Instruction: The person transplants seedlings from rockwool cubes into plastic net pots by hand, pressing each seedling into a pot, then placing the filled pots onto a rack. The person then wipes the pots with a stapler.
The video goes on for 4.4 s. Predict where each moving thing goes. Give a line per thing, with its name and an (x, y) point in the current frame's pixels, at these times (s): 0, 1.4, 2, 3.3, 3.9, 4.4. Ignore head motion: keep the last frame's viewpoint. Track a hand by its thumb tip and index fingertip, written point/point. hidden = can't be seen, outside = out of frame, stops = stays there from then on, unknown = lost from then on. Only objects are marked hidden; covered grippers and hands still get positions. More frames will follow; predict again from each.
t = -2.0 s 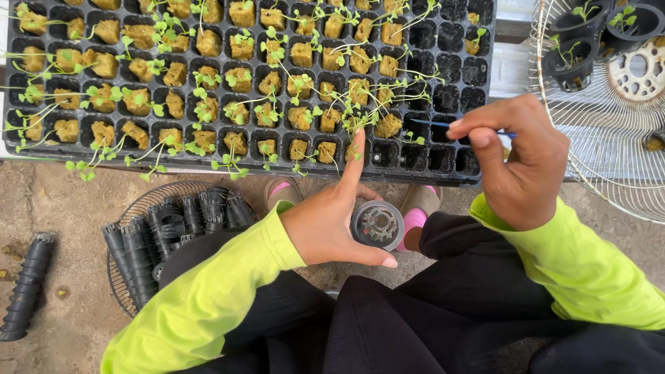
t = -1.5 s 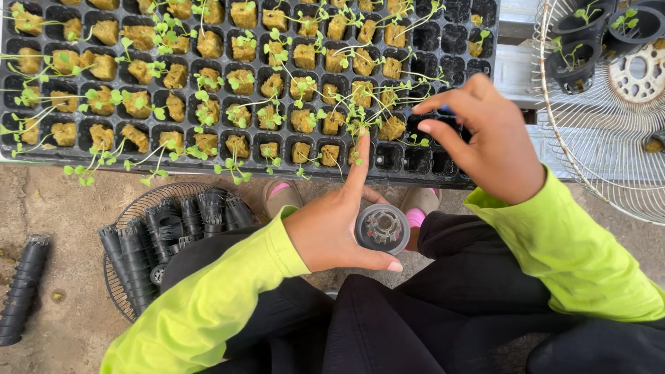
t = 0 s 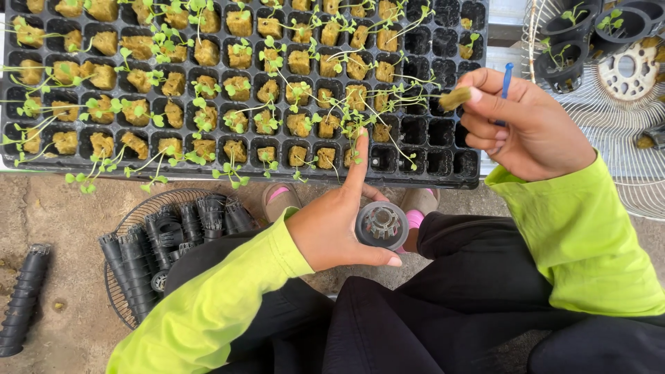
black plastic net pot: (381, 225) (453, 276) (480, 232) (461, 128) (458, 123) (455, 125)
blue tweezers: (505, 88) (580, 159) (584, 143) (600, 146) (601, 127) (599, 122)
seedling in a rockwool cube: (454, 99) (507, 135) (509, 130) (526, 112) (515, 112) (506, 115)
left hand: (395, 263)/(355, 130) (459, 317)/(468, 260) (502, 278)/(503, 211) (513, 124)/(500, 111) (510, 131)/(495, 111) (496, 130)/(488, 114)
right hand: (475, 97)/(464, 94) (511, 151)/(525, 138) (512, 149)/(514, 102) (507, 137)/(531, 95) (520, 119)/(516, 96) (524, 117)/(512, 100)

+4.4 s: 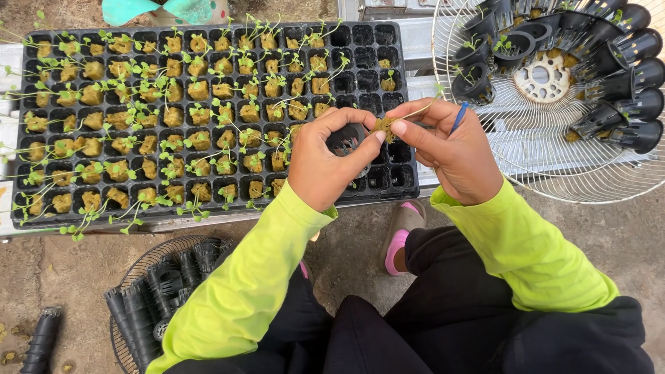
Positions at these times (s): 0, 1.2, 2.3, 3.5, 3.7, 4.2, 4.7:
left hand: (379, 139)/(373, 128) (376, 139)/(371, 131) (372, 133)/(374, 131) (369, 127)/(363, 116) (369, 124)/(362, 114) (370, 125)/(363, 116) (373, 131)/(366, 121)

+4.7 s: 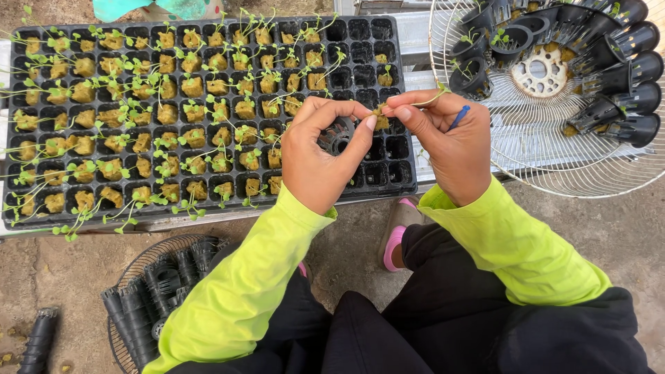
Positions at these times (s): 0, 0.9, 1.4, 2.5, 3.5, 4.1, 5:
black plastic net pot: (336, 136) (325, 131) (331, 135) (348, 157) (346, 153) (343, 152) (341, 150)
blue tweezers: (458, 118) (475, 112) (449, 126) (436, 128) (419, 134) (422, 129) (432, 126)
seedling in a rockwool cube: (380, 117) (371, 110) (377, 118) (367, 120) (359, 119) (362, 113) (348, 113)
left hand: (370, 124)/(363, 115) (357, 118)/(351, 110) (366, 122)/(359, 119) (355, 123)/(368, 108) (353, 123)/(363, 109) (351, 123)/(362, 93) (351, 122)/(356, 107)
right hand: (399, 111)/(393, 101) (419, 99)/(413, 92) (393, 119)/(391, 110) (382, 127)/(380, 110) (374, 128)/(373, 111) (372, 132)/(380, 113) (390, 112)/(377, 88)

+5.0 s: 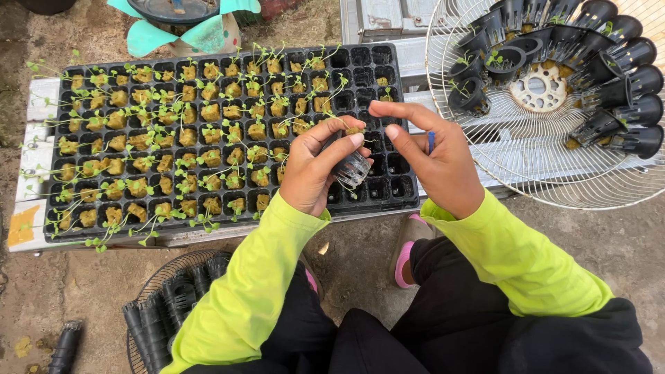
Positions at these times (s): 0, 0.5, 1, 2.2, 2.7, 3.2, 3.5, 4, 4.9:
black plastic net pot: (347, 165) (340, 158) (341, 158) (339, 155) (340, 157) (341, 158) (329, 147) (303, 115) (314, 124)
blue tweezers: (430, 141) (420, 144) (430, 130) (426, 124) (422, 129) (424, 129) (435, 123) (433, 148) (413, 168)
seedling in a rockwool cube: (352, 132) (356, 130) (365, 129) (364, 126) (362, 132) (362, 127) (372, 120) (382, 126) (373, 148)
left hand: (356, 139)/(360, 126) (356, 139)/(347, 122) (362, 145)/(363, 124) (360, 137)/(359, 123) (358, 141)/(356, 127) (355, 138)/(347, 124) (294, 107)/(322, 115) (292, 110)/(286, 73) (314, 123)/(304, 87)
right hand: (390, 129)/(378, 108) (366, 160)/(365, 119) (377, 144)/(371, 120) (377, 136)/(374, 128) (374, 141)/(370, 129) (373, 139)/(375, 129) (383, 131)/(386, 117) (389, 141)/(387, 122) (380, 156)/(369, 140)

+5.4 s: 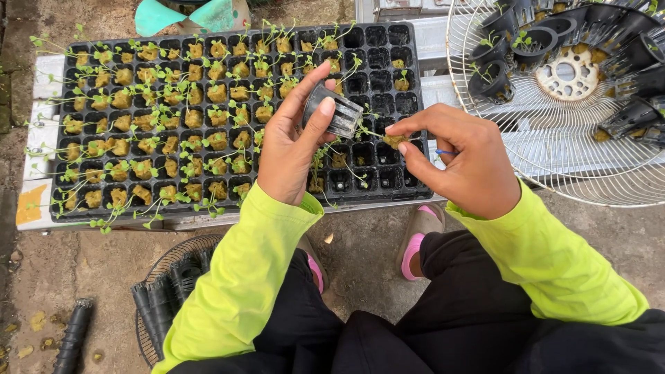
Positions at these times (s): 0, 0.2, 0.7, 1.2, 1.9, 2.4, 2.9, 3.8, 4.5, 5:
black plastic net pot: (334, 112) (337, 116) (346, 118) (353, 120) (356, 118) (356, 117) (358, 115) (351, 111) (363, 108) (396, 108)
blue tweezers: (444, 152) (445, 148) (443, 148) (441, 146) (442, 135) (435, 148) (439, 144) (436, 150) (451, 113) (464, 136)
seedling in a rockwool cube: (395, 140) (395, 142) (392, 134) (386, 135) (384, 132) (384, 126) (388, 126) (381, 119) (376, 124) (393, 104)
left hand: (328, 105)/(323, 66) (334, 108)/(331, 69) (347, 114)/(342, 73) (355, 123)/(349, 78) (355, 120)/(351, 81) (350, 119)/(347, 78) (354, 124)/(349, 75) (344, 118)/(338, 69) (363, 132)/(307, 49) (396, 133)/(316, 60)
right hand: (405, 151)/(393, 130) (403, 156)/(391, 138) (401, 149)/(397, 116) (395, 143)/(394, 126) (396, 139)/(395, 129) (391, 139)/(397, 120) (392, 140)/(399, 118) (389, 136)/(394, 108) (431, 87)/(407, 75) (405, 156)/(418, 82)

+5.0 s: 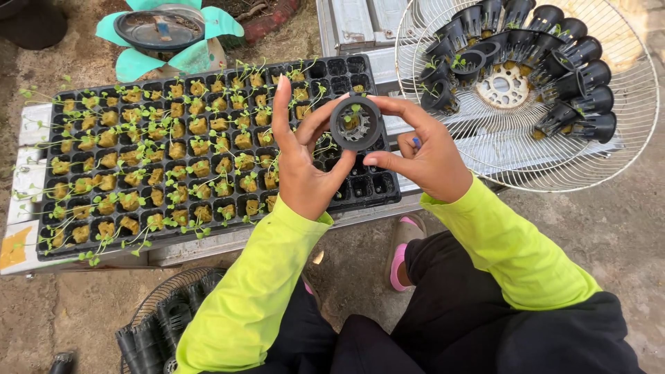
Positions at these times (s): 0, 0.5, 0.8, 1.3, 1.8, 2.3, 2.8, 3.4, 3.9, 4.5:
black plastic net pot: (355, 124) (388, 126) (432, 111) (536, 142) (588, 148) (564, 148) (566, 150) hidden hidden hidden
blue tweezers: (416, 142) (432, 147) (465, 139) (566, 171) (613, 163) (587, 152) (588, 148) (574, 185) (308, 295) (212, 331)
seedling in a rockwool cube: (352, 121) (384, 122) (430, 116) (522, 150) (575, 157) (550, 156) (547, 156) hidden hidden hidden
left hand: (358, 145)/(281, 87) (371, 149)/(349, 100) (386, 160)/(366, 109) (485, 186)/(496, 132) (515, 253)/(558, 236) (489, 251)/(529, 237) (478, 253)/(517, 237) (465, 209)/(460, 198) (246, 315)/(240, 306) (248, 355)/(217, 361)
right hand: (369, 164)/(372, 101) (386, 154)/(396, 104) (421, 140)/(435, 103) (528, 155)/(546, 132) (585, 151)/(610, 143) (562, 145)/(586, 153) (565, 139)/(590, 164) (544, 168)/(543, 160) (274, 278)/(266, 263) (215, 337)/(224, 323)

